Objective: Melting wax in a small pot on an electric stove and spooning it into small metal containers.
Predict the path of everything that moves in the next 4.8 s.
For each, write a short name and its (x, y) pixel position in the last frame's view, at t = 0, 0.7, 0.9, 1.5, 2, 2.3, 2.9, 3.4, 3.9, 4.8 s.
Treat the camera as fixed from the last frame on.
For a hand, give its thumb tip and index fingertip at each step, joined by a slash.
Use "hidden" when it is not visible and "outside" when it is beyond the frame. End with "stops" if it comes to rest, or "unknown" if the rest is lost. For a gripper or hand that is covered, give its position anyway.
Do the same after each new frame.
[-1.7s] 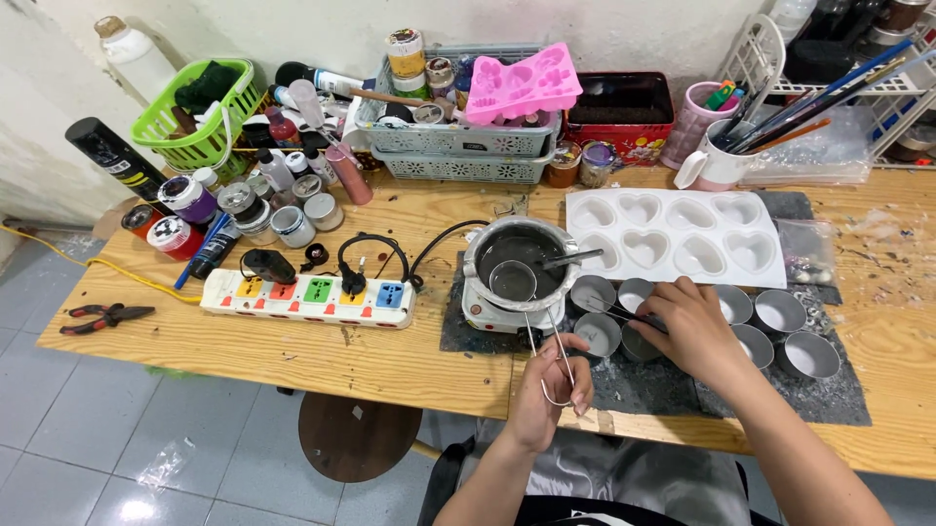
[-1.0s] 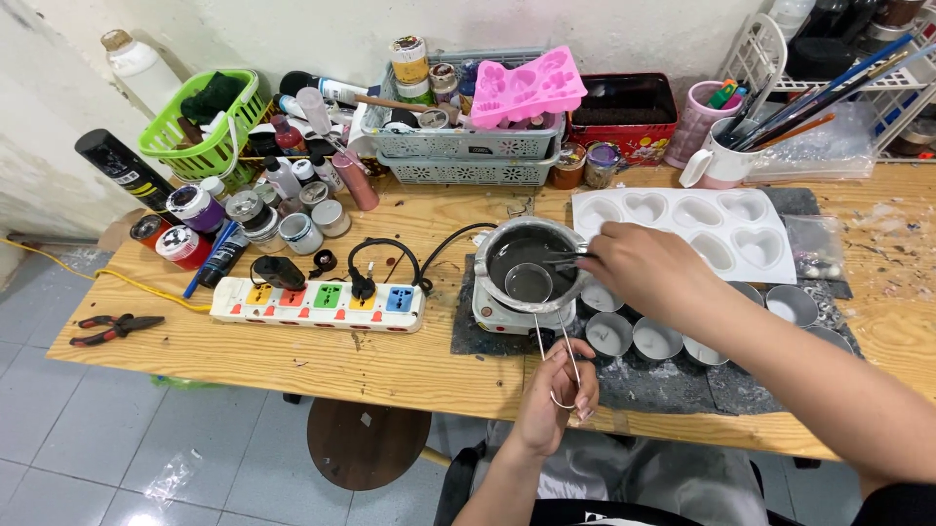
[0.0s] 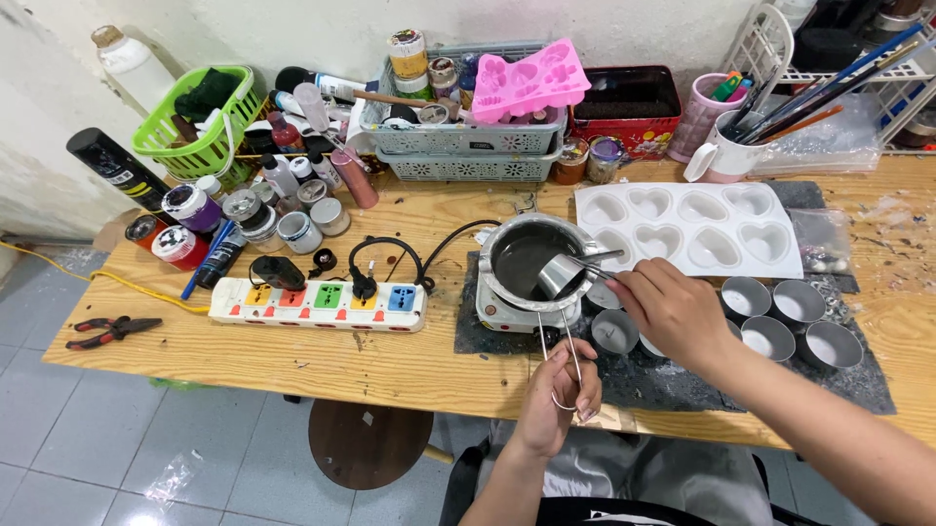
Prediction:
small round metal tin: (560, 276) (572, 270) (577, 268) (574, 273) (573, 273) (574, 275) (572, 277) (558, 273) (564, 240) (712, 282)
metal tweezers: (597, 270) (619, 290) (621, 291) (619, 298) (619, 298) (620, 300) (617, 299) (597, 278) (592, 224) (738, 261)
right hand: (611, 287)/(625, 283) (618, 295)/(625, 293) (621, 293)/(628, 293) (614, 297)/(621, 298) (613, 296)/(620, 297) (613, 298)/(620, 299) (613, 299)/(620, 300) (604, 295)/(614, 294) (597, 228)/(606, 225) (740, 258)/(753, 250)

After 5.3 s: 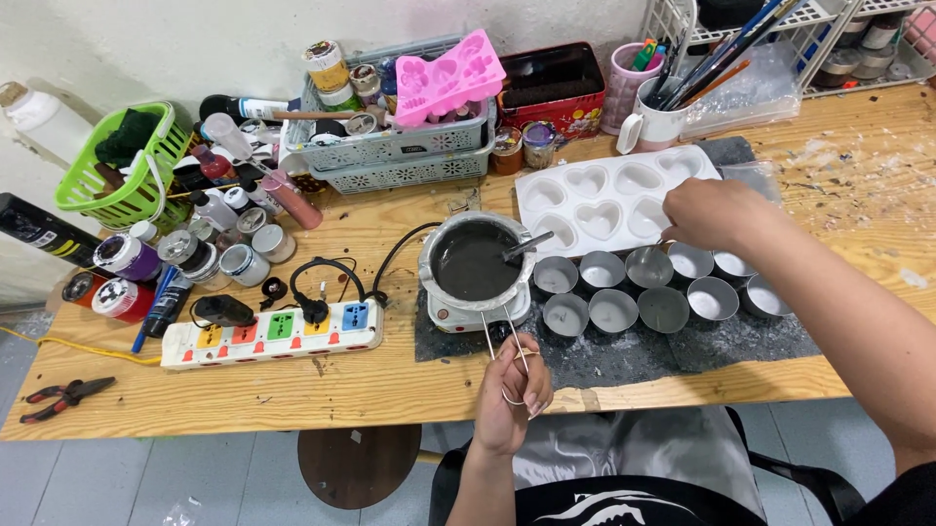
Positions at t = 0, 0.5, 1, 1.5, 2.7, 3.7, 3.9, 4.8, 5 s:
metal tweezers: (661, 241) (663, 248) (593, 277) hidden (628, 297) stops
metal spoon: (529, 245) (529, 245) (529, 245) (499, 247) (515, 264) (501, 252) (499, 250) (517, 249) (516, 242)
left hand: (505, 348)/(535, 352) (502, 347)/(532, 352) (500, 349)/(532, 353) (503, 350)/(533, 350) (502, 347)/(534, 346) (493, 342)/(530, 347) (492, 342)/(529, 347) (482, 341)/(519, 352) (481, 348)/(511, 351)
right hand: (668, 243)/(686, 227) (662, 255)/(680, 246) (602, 277)/(603, 248) (512, 249)/(502, 236) (528, 257)/(517, 257) (533, 244)/(524, 241) (537, 242)/(529, 241) (546, 224)/(536, 228) (536, 222)/(526, 224)

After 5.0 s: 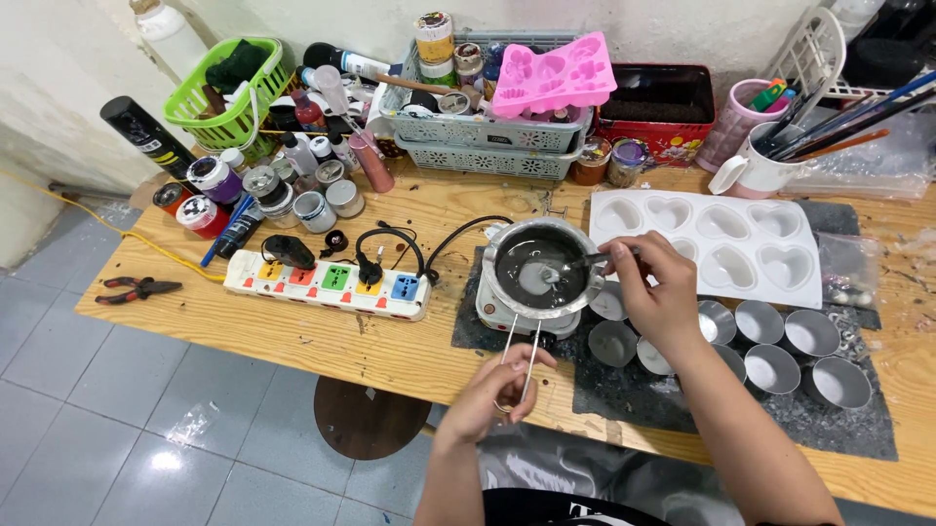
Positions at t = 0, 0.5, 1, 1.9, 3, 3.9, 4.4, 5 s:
metal spoon: (588, 262) (572, 269) (573, 262) (591, 252) (603, 209) (619, 209) (623, 217) (635, 247)
left hand: (523, 357)/(551, 367) (489, 348)/(479, 317) (486, 338)/(472, 305) (478, 323)/(462, 288) stops
right hand: (615, 247)/(604, 246) (583, 272)/(574, 263) (601, 281)/(583, 265) (627, 264)/(608, 245) (670, 212)/(654, 210) (697, 209)/(678, 210) (703, 231)/(682, 227) (713, 257)/(691, 255)

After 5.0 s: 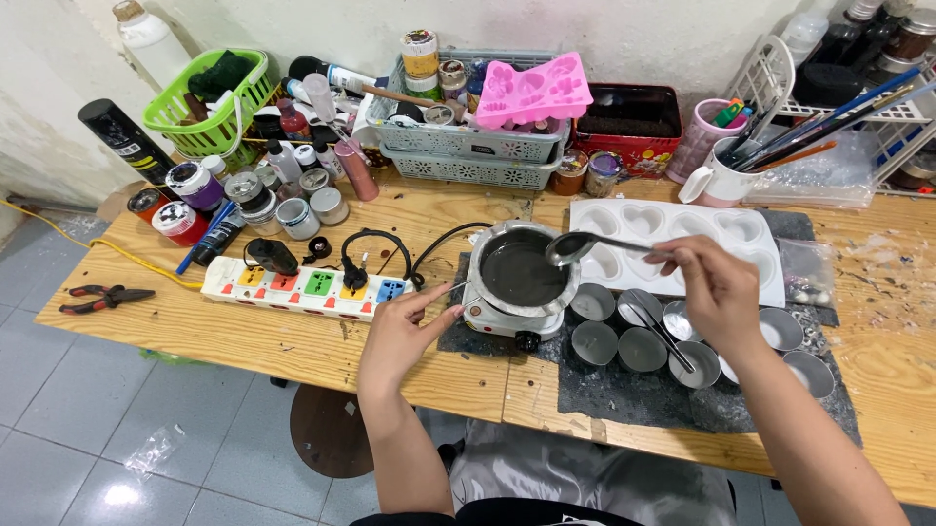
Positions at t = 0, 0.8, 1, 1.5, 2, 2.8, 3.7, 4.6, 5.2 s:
metal spoon: (607, 243) (591, 263) (595, 237) (555, 236) (552, 254) (558, 247) (561, 258) (566, 265) (559, 262)
right hand: (676, 249)/(657, 248) (646, 285)/(633, 278) (643, 272)/(629, 255) (602, 275)/(571, 251) (590, 267)/(571, 252) (605, 221)/(588, 226) (597, 236)/(578, 242) (586, 250)/(572, 258) (605, 231)/(584, 239)

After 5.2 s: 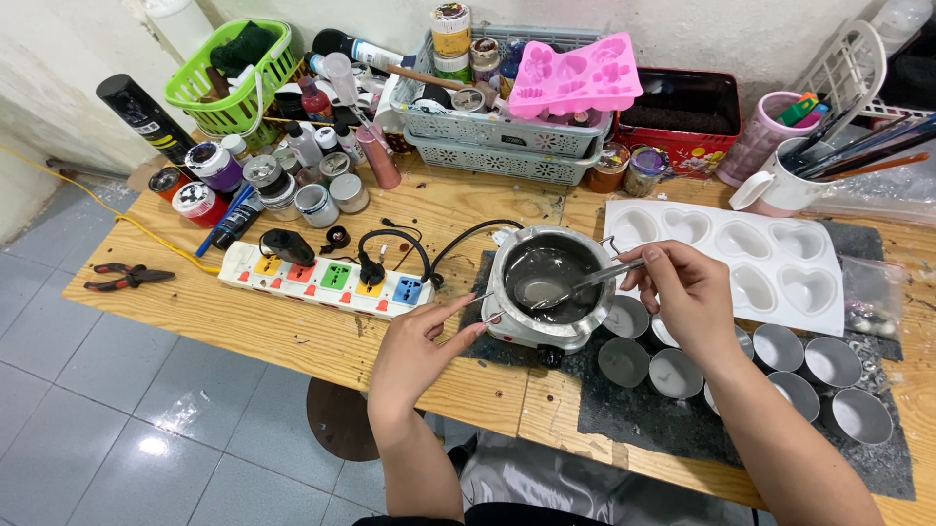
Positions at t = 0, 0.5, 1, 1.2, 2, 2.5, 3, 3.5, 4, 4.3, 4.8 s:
metal spoon: (592, 281) (598, 290) (593, 307) (592, 309) (599, 299) (597, 302) (597, 310) (595, 316) (601, 289) (615, 279) outside
right hand: (648, 251)/(623, 257) (647, 271)/(628, 275) (633, 323)/(624, 317) (626, 333)/(619, 325) (660, 307)/(645, 307) (660, 333)/(652, 323) (652, 357)/(645, 336) (646, 367)/(635, 349) (672, 256)/(650, 268) (706, 244)/(678, 256) outside

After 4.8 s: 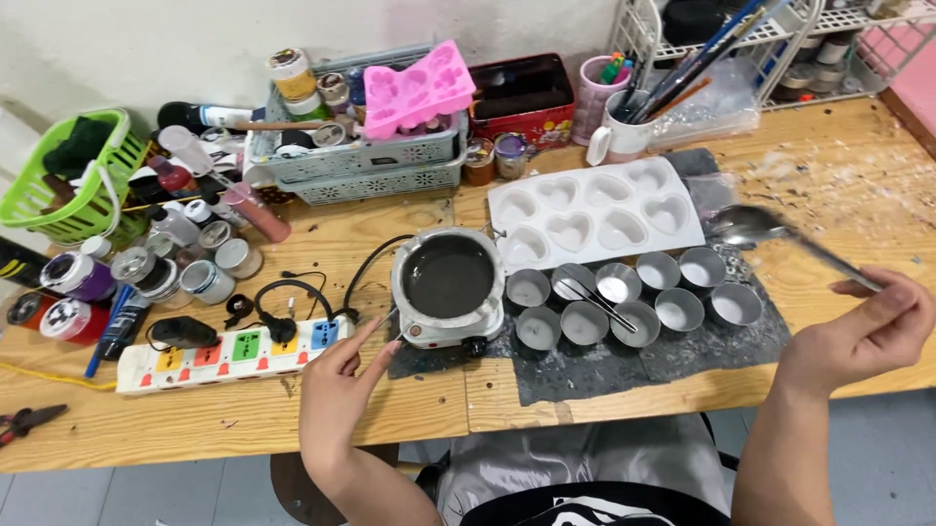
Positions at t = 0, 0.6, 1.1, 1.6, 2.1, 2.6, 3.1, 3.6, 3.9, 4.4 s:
metal tweezers: (601, 304) (601, 304) (598, 300) (595, 297) (747, 260) (721, 265) (776, 246) (774, 250) (651, 281) (647, 269)
metal spoon: (801, 243) (752, 230) (496, 272) stops
right hand: (902, 289)/(860, 280) (813, 268)/(784, 263) (517, 255)/(506, 242) (601, 311)/(622, 298) (755, 268)/(764, 263) (745, 270)/(748, 267) (807, 264)/(809, 266) (795, 271)/(799, 267) (669, 292)/(674, 280) (662, 281)/(669, 272)

